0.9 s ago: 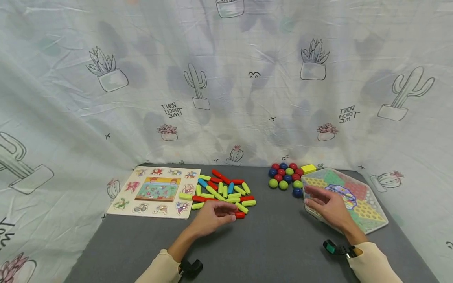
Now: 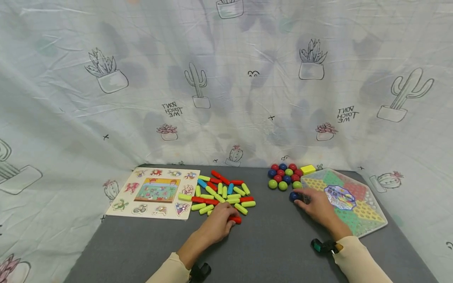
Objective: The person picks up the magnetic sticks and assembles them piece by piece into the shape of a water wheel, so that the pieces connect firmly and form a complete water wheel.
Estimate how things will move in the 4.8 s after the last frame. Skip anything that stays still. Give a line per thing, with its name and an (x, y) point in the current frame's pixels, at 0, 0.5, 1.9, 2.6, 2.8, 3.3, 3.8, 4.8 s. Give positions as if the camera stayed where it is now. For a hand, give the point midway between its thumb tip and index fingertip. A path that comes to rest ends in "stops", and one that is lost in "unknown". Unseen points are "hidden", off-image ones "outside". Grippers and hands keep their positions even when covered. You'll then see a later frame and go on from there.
red magnetic stick: (236, 219) (235, 221) (254, 244) (257, 251) stops
red magnetic stick: (220, 218) (220, 218) (220, 218) (220, 218) (220, 218) (219, 222) (226, 229) (249, 243)
dark blue magnetic ball: (294, 197) (282, 213) (262, 236) (263, 237) (263, 237) (263, 237) (262, 238) (259, 237)
left hand: (236, 222) (236, 225) (255, 251) (215, 222) (211, 217) (219, 224) (227, 233) (250, 248)
right hand: (293, 197) (282, 214) (261, 239) (262, 239) (262, 239) (262, 240) (262, 239) (258, 239)

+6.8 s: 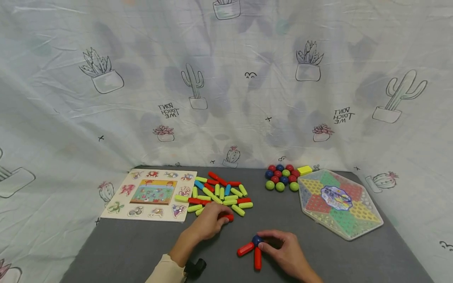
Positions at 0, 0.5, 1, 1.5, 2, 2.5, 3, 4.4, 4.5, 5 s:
red magnetic stick: (258, 259) (258, 258) (262, 254) (264, 245) (266, 245) (268, 245) (268, 245) (268, 244) (268, 244) (263, 238)
red magnetic stick: (246, 249) (246, 249) (248, 250) (251, 248) (254, 251) (257, 253) stops
red magnetic stick: (228, 218) (239, 229) (245, 238) (244, 237) (245, 242) (246, 247) stops
lime green magnetic stick: (213, 216) (213, 216) (213, 216) (213, 216) (213, 216) (213, 216) (213, 216) (240, 236) stops
left hand: (229, 220) (241, 232) (248, 241) (248, 239) (249, 243) (243, 239) (213, 217) (245, 239) stops

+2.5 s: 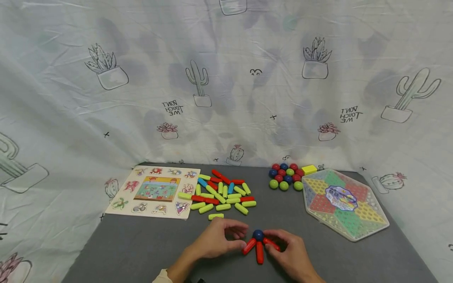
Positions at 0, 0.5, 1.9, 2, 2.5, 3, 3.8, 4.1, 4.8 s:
red magnetic stick: (271, 244) (271, 245) (271, 244) (271, 244) (266, 237) (271, 234) (266, 230) stops
red magnetic stick: (260, 252) (260, 252) (260, 252) (260, 252) (261, 251) (266, 248) (267, 244) stops
red magnetic stick: (249, 246) (248, 247) (249, 248) (249, 249) (250, 249) (256, 252) (260, 253) stops
lime green magnetic stick: (216, 216) (216, 216) (244, 235) (244, 235) (243, 235) (248, 241) (247, 251) stops
lime green magnetic stick: (241, 208) (241, 208) (241, 208) (241, 208) (241, 208) (241, 208) (241, 208) (242, 208) (240, 220)
left hand: (246, 238) (216, 216) (248, 238) (249, 238) (249, 239) (249, 246) (234, 211) (237, 210) (244, 224)
right hand: (261, 241) (260, 241) (259, 239) (260, 240) (264, 246) (263, 252) (264, 248) stops

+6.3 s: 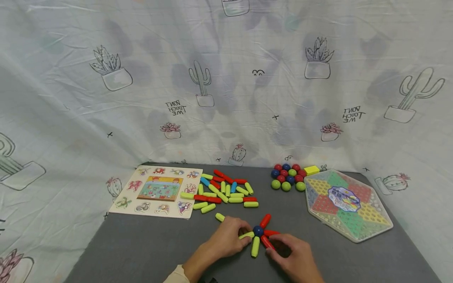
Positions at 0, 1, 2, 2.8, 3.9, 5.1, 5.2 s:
red magnetic stick: (265, 221) (262, 221) (257, 221) (261, 223) (265, 233) (250, 250) (250, 251)
red magnetic stick: (271, 233) (274, 230) (269, 230) (266, 235) (259, 246) hidden hidden
red magnetic stick: (267, 243) (274, 241) (269, 241) (265, 247) (248, 249) hidden hidden
dark blue magnetic ball: (258, 231) (261, 233) (256, 234) (255, 234) (252, 233) (246, 231) (247, 232)
lime green magnetic stick: (256, 247) (264, 250) (260, 250) (253, 250) hidden hidden hidden
lime green magnetic stick: (246, 236) (252, 245) (248, 246) (243, 241) (242, 228) (248, 218) (249, 219)
lime green magnetic stick: (221, 218) (221, 218) (240, 226) (243, 223) (250, 220) (258, 233) (258, 233)
left hand: (251, 239) (222, 218) (241, 229) (244, 221) (248, 231) (250, 237) (251, 238)
right hand: (265, 246) (270, 244) (266, 243) (266, 243) (258, 251) (302, 185) (300, 186)

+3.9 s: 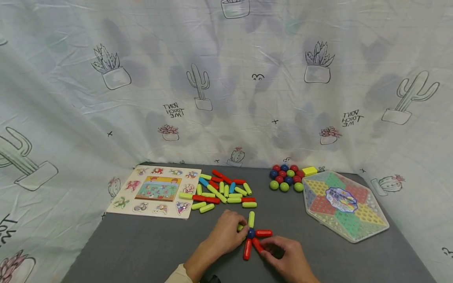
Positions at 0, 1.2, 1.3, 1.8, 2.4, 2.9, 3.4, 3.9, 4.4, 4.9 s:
red magnetic stick: (263, 233) (249, 250) (249, 251) (246, 251) (245, 250) (240, 249) hidden hidden hidden hidden
red magnetic stick: (247, 249) hidden hidden hidden hidden hidden hidden hidden (223, 217) (224, 217)
dark blue magnetic ball: (251, 233) (245, 231) (245, 232) (244, 232) (244, 231) (242, 230) hidden hidden hidden hidden
lime green magnetic stick: hidden hidden hidden hidden hidden hidden (243, 214) (249, 218) stops
lime green magnetic stick: (241, 228) (247, 218) (247, 219) (247, 219) (249, 218) (249, 220) (252, 225) (252, 231) stops
lime green magnetic stick: (251, 219) (258, 233) (258, 234) (257, 234) (257, 235) (255, 236) (251, 242) (243, 244) (242, 249) (240, 249)
lime green magnetic ball: (298, 187) (298, 187) (298, 187) (288, 192) (271, 236) (268, 240) (262, 253) (246, 259) (244, 260) (241, 260)
lime green magnetic ball: (284, 186) (284, 186) (284, 186) (284, 186) (284, 186) (284, 186) (284, 186) (283, 186) (276, 200) (269, 239)
right hand: (257, 251) (300, 186) (298, 186) (288, 194) (271, 239) (273, 231) (287, 190) (284, 186) (276, 201) (270, 240)

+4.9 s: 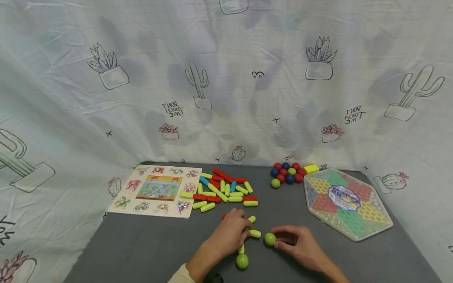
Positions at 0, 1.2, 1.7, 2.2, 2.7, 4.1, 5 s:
red magnetic stick: (224, 217) (243, 215) (246, 217) (248, 219) (248, 219) (248, 219) (251, 226)
lime green magnetic stick: (252, 219) (251, 227) (252, 230) (253, 232) (253, 233) (252, 234) (250, 240)
lime green magnetic stick: (255, 233) (250, 239) (249, 242) (247, 243) (247, 246) (245, 245) (242, 247)
lime green magnetic stick: (241, 249) (234, 248) (231, 249) hidden hidden hidden hidden
lime green magnetic ball: (242, 261) (231, 261) (226, 259) (222, 257) (222, 257) (219, 257) hidden
lime green magnetic ball: (270, 239) (263, 248) (259, 254) (256, 257) (254, 258) (252, 259) (245, 264)
lime green magnetic ball: (275, 183) (275, 183) (275, 184) (270, 189) (268, 221) (264, 237) (263, 248)
right hand: (271, 240) (282, 188) (277, 182) (271, 188) (269, 222) (263, 240) (299, 187)

